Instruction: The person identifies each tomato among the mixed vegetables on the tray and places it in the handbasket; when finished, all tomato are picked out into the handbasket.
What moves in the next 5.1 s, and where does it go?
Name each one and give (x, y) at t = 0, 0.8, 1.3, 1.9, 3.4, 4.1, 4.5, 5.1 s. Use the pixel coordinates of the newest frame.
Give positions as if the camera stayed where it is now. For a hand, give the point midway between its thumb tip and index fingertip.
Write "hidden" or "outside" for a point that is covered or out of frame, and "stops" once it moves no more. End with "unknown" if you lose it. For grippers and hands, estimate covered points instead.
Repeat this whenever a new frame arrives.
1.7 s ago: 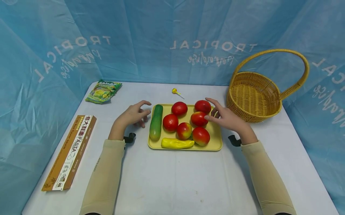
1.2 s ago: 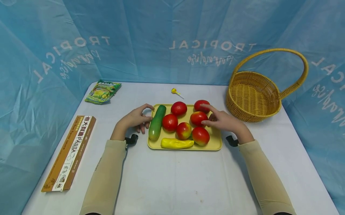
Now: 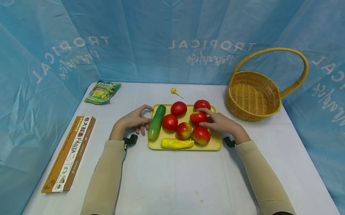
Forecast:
red tomato: (198, 118) (199, 116) (213, 103) (241, 90) (245, 85) (264, 94) stops
right hand: (194, 118) (195, 115) (209, 102) (237, 88) (244, 89) (241, 85) (226, 87) (206, 91)

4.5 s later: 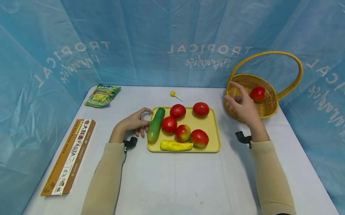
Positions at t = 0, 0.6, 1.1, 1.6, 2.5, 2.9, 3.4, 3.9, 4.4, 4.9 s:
red tomato: (201, 109) (201, 109) (201, 109) (201, 109) (201, 109) (201, 109) (201, 109) (206, 102) (226, 92) (240, 91)
right hand: (224, 89) (205, 93) (200, 103) (198, 106) (197, 107) (197, 108) (197, 108) (202, 101) (223, 91) (237, 90)

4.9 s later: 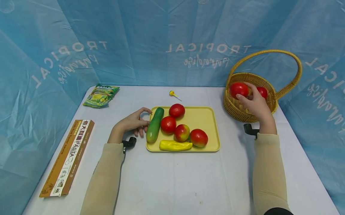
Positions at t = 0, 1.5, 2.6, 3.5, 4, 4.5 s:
red tomato: (239, 90) (241, 99) (244, 97) stops
right hand: (236, 89) (237, 92) (210, 102) (197, 127) (195, 132) (194, 134)

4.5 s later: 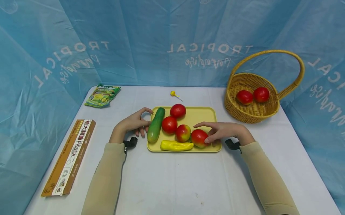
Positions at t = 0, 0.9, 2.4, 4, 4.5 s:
red tomato: (200, 138) (201, 137) (234, 94) (237, 101) (237, 101)
right hand: (195, 134) (197, 134) (232, 93) (241, 91) (235, 89)

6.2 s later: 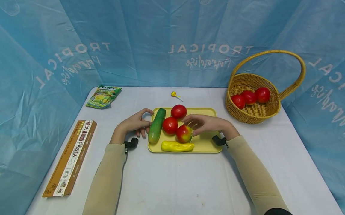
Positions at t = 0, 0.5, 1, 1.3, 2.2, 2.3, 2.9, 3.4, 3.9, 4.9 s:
red and yellow tomato: (184, 134) (184, 134) (184, 134) (184, 134) (192, 122) (193, 120) (209, 108) (232, 98) (249, 97) (254, 106)
right hand: (183, 128) (182, 131) (181, 132) (181, 132) (186, 120) (188, 118) (205, 107) (227, 96) (243, 94) (249, 96)

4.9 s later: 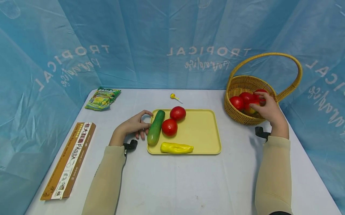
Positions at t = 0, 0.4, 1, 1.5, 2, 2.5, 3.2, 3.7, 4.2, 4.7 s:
red and yellow tomato: (252, 107) (258, 112) stops
red tomato: (178, 113) (178, 113) (178, 113) (178, 113) (178, 113) (178, 114) (177, 113) (178, 111) (184, 103) (204, 96)
right hand: (247, 98) (247, 94) (223, 92) (195, 97) (177, 109) (173, 115) (174, 113) (175, 110) (182, 102) (203, 94)

